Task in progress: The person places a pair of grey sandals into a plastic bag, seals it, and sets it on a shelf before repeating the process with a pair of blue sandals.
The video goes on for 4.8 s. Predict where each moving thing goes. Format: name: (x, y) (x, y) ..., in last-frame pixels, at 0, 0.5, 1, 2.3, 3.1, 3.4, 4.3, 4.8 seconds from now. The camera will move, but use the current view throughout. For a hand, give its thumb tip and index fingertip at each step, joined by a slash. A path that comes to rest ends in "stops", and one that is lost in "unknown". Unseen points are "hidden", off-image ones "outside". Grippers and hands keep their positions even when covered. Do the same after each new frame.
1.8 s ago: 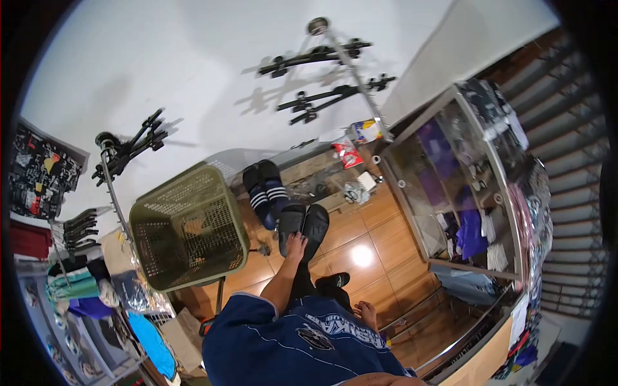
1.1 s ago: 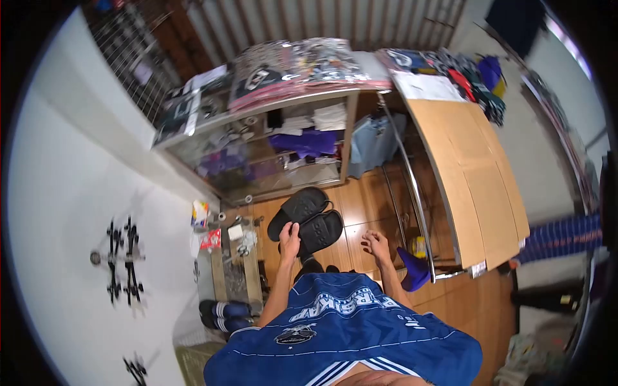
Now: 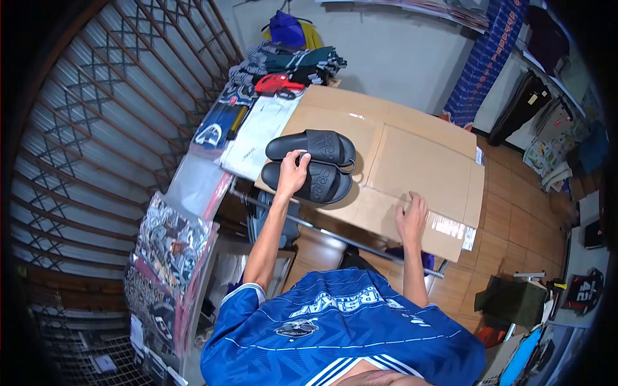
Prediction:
pair of dark grey sandals: (310, 165) (325, 139) stops
clear plastic zip bag: (197, 184) (197, 184) (197, 184) (191, 182) (205, 160) (255, 137) (473, 181) (508, 195)
left hand: (308, 156)/(305, 154) (329, 125)/(326, 126) (301, 127)/(296, 122) (214, 188)/(213, 188) (222, 147)/(220, 144) (286, 128)/(284, 123) (449, 214)/(459, 207) (484, 168)/(486, 164)
right hand: (402, 206)/(412, 194) (392, 189)/(404, 178) (387, 168)/(402, 157) (381, 159)/(398, 151) (383, 160)/(398, 151) (380, 162)/(396, 151) (496, 218)/(499, 212) (500, 237)/(504, 236)

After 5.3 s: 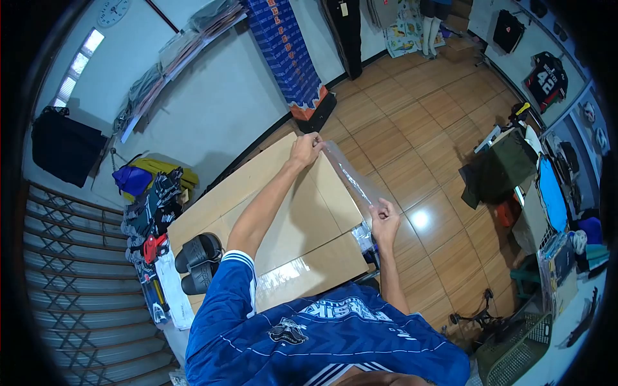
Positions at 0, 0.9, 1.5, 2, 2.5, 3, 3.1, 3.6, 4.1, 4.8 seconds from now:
pair of dark grey sandals: (200, 263) (200, 263) (200, 263) (200, 263) (202, 263) (230, 251) (238, 248) (238, 247) (235, 249) (233, 251)
clear plastic zip bag: (357, 179) (317, 203) (291, 225) (274, 233) (274, 232) (265, 235) (264, 235) (269, 234) (282, 226) (276, 229)
left hand: (324, 145)/(319, 144) (273, 182)/(272, 180) (236, 207)/(236, 202) (185, 253)/(180, 240) (189, 276)/(187, 270) (219, 263)/(216, 257) (227, 260)/(225, 253) stops
right hand: (372, 207)/(379, 200) (316, 253)/(322, 251) (268, 278)/(274, 278) (260, 265)/(261, 256) (248, 240)/(253, 237) (241, 240)/(246, 239) (239, 240)/(244, 239) (243, 233)/(245, 228) (247, 216)/(251, 214) (236, 213)/(241, 211)

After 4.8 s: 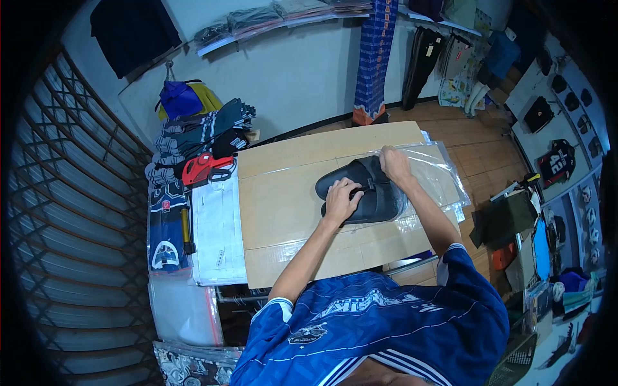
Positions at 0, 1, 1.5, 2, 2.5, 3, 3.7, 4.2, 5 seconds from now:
pair of dark grey sandals: (360, 190) (361, 191) (368, 189) (371, 188) (375, 188) (384, 186) (409, 177) (445, 168) (436, 170)
clear plastic zip bag: (421, 179) (422, 179) (427, 176) (427, 171) (423, 175) (425, 175) (427, 174) (441, 170) (429, 172)
left hand: (362, 194)/(359, 187) (322, 226)/(311, 192) (332, 223)/(324, 189) (336, 221)/(327, 190) (338, 222)/(329, 186) (349, 218)/(340, 184) (373, 207)/(367, 172) (413, 196)/(406, 164) (397, 193)/(394, 181)
right hand: (383, 154)/(385, 155) (390, 180)/(395, 180) (391, 179)/(394, 177) (402, 187)/(405, 183) (396, 206)/(403, 204) (397, 204)/(403, 203) (396, 203)/(402, 201) (433, 195)/(434, 196) (461, 165)/(457, 169)

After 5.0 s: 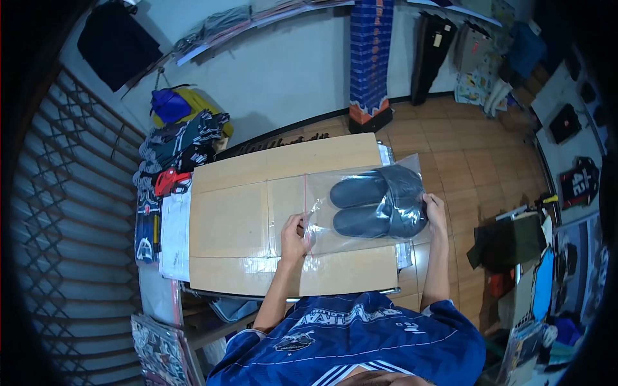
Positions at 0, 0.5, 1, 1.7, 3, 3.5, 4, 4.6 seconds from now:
pair of dark grey sandals: (379, 202) (459, 195) (470, 194) (333, 217) (328, 232) stops
clear plastic zip bag: (367, 205) (446, 196) (457, 196) (328, 233) (324, 245) stops
left hand: (310, 230)/(309, 215) (312, 225)/(308, 215) (317, 222)/(310, 211) (276, 269)/(277, 267) (273, 272)/(277, 275) (275, 272)/(280, 275) (277, 273)/(281, 277) (282, 275)/(286, 279)
right hand: (425, 194)/(420, 198) (503, 194)/(497, 196) (527, 193)/(520, 192) (351, 155)/(353, 157) (368, 294)/(364, 296) (361, 295)/(357, 296) (356, 296)/(354, 295) (354, 296)/(352, 294)

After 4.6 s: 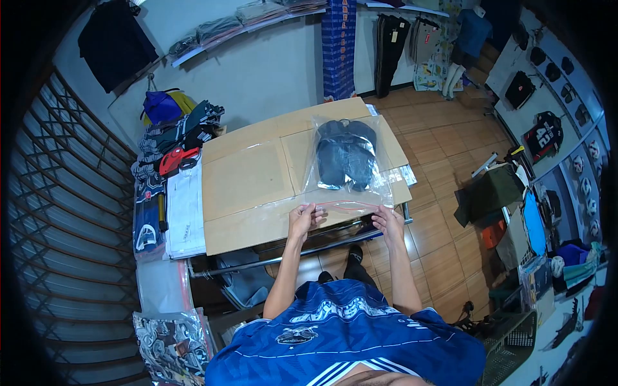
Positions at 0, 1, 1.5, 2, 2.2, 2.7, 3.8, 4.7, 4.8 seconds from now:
pair of dark grey sandals: (347, 154) (347, 154) (347, 154) (347, 154) (347, 154) (347, 154) (347, 154) (378, 158) (402, 162)
clear plastic zip bag: (347, 165) (346, 166) (346, 166) (347, 166) (348, 166) (348, 166) (349, 167) (377, 168) (400, 171)
left hand: (313, 202)/(316, 207) (318, 202)/(324, 208) (322, 202)/(327, 208) (326, 204)/(331, 208) (328, 204)/(332, 209) (332, 204)/(336, 209) (308, 207)/(312, 211) (355, 183)/(351, 181) (376, 187)/(372, 184)
right hand: (382, 206)/(379, 208) (373, 206)/(370, 209) (371, 205)/(367, 210) (368, 204)/(363, 210) (364, 205)/(361, 209) (360, 204)/(357, 209) (390, 209)/(387, 212) (398, 182)/(398, 179) (422, 183)/(420, 180)

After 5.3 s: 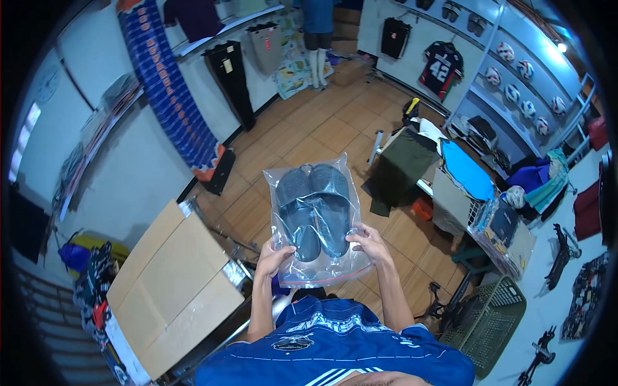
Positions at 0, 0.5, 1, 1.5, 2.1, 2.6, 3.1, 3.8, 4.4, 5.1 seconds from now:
pair of dark grey sandals: (313, 210) (314, 130) (237, 109) (180, 120) (130, 146) (97, 165) (68, 173) (52, 187) (52, 186) (50, 182)
clear plastic zip bag: (314, 222) (317, 143) (243, 119) (187, 126) (135, 150) (102, 169) (72, 177) (55, 191) (54, 189) (51, 184)
left hand: (294, 249)/(290, 237) (297, 164)/(295, 158) (236, 138)/(230, 137) (192, 138)/(186, 142) (137, 158)/(134, 162) (106, 178)/(104, 184) (73, 189)/(69, 193) (48, 203)/(50, 205) (45, 197)/(49, 200) (52, 188)/(45, 196)
right hand: (347, 239)/(349, 225) (343, 154)/(345, 148) (267, 118)/(266, 115) (204, 113)/(202, 113) (149, 137)/(148, 139) (113, 156)/(110, 157) (81, 165)/(80, 166) (55, 184)/(57, 181) (54, 185)/(58, 176) (53, 183)/(56, 173)

